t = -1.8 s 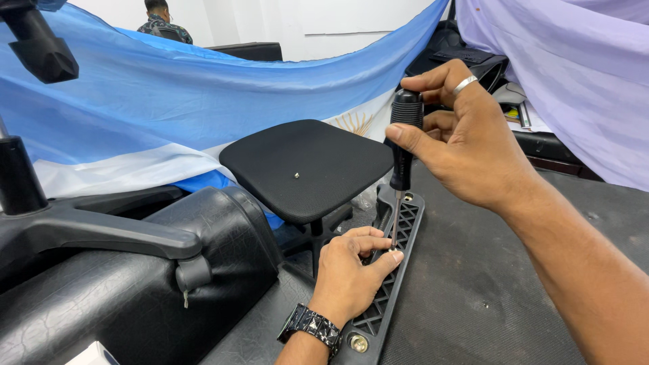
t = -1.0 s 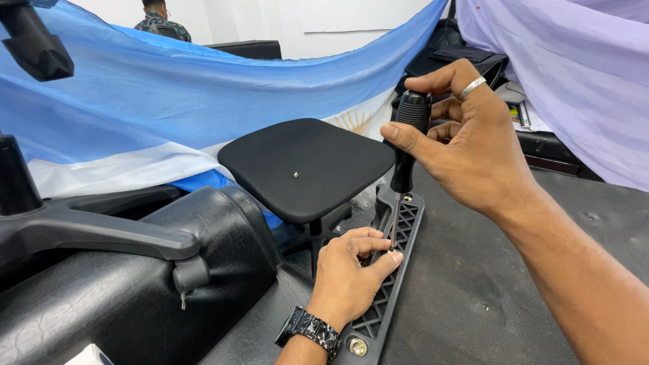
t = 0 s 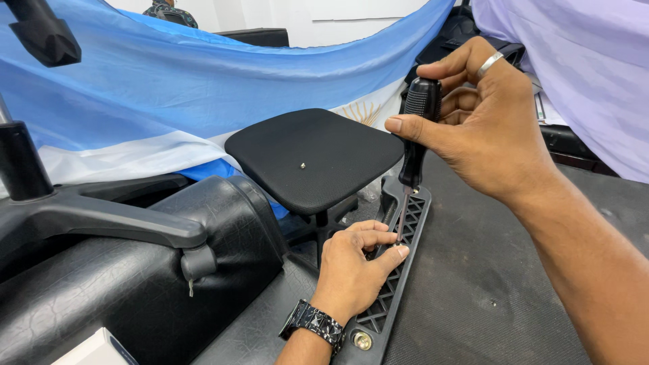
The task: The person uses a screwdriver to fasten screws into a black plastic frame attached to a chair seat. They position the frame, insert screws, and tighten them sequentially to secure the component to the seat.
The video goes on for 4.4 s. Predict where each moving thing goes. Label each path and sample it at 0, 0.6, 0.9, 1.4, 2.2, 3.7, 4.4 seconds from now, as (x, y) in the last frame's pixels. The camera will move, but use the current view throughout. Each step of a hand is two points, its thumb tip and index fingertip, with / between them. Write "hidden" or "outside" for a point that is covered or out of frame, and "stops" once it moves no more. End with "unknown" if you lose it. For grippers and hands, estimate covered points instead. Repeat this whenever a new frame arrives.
right hand: (400, 120)/(427, 76) (405, 118)/(424, 74) (405, 118)/(436, 72) (404, 117)/(428, 74) (416, 113)/(429, 73) (416, 108)/(426, 71) (419, 107)/(424, 75)

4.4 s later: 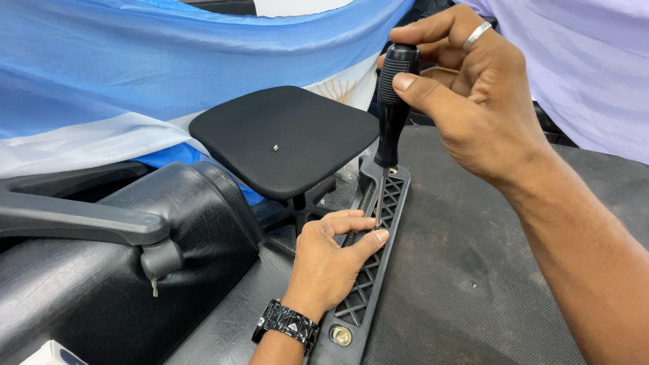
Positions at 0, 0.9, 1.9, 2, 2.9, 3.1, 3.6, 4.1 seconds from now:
right hand: (398, 82)/(403, 45) (379, 86)/(402, 42) (372, 89)/(400, 47) (386, 83)/(397, 51) (383, 89)/(402, 43) (378, 93)/(401, 43) (393, 88)/(404, 45) (376, 93)/(401, 45)

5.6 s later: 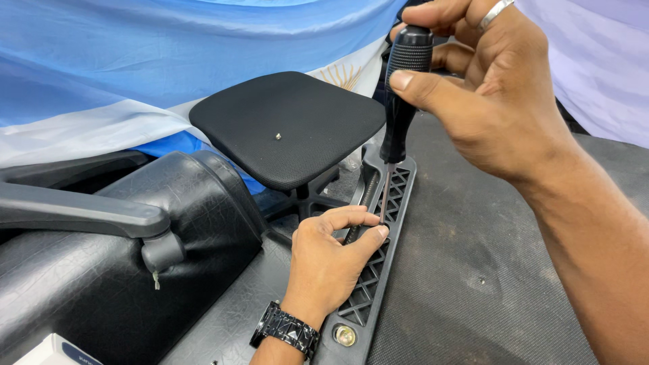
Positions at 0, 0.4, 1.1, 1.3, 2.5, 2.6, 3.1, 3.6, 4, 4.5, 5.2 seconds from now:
left hand: (382, 231)/(377, 222) (383, 231)/(376, 221) (383, 231)/(377, 220) (382, 230)/(377, 219) (379, 227)/(374, 218) (379, 228)/(373, 219) (378, 230)/(372, 221) (383, 230)/(376, 222) (384, 232)/(374, 226) (385, 237)/(373, 233) (380, 234)/(364, 202)
right hand: (397, 73)/(414, 25) (396, 73)/(410, 26) (395, 71)/(408, 27) (392, 78)/(410, 32) (398, 69)/(408, 38) (390, 73)/(409, 45) (397, 67)/(404, 40) (389, 74)/(405, 43) (385, 78)/(403, 40) (383, 80)/(401, 34) (391, 73)/(407, 26)

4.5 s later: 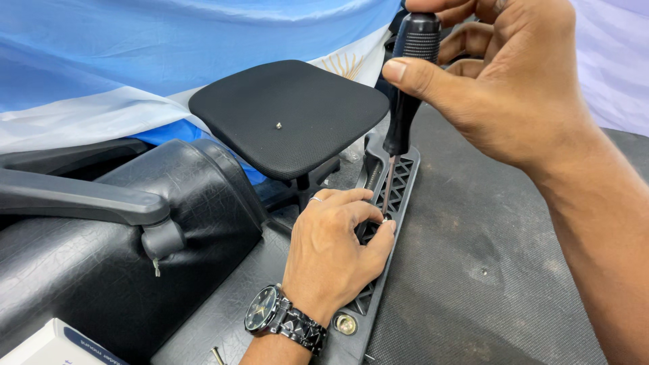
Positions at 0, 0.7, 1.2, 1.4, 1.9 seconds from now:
left hand: (389, 227)/(377, 224) (384, 224)/(368, 192) (381, 223)/(365, 199) stops
right hand: (393, 62)/(413, 13) (402, 54)/(419, 4) (400, 60)/(425, 4) (390, 66)/(426, 0) (396, 58)/(419, 1)

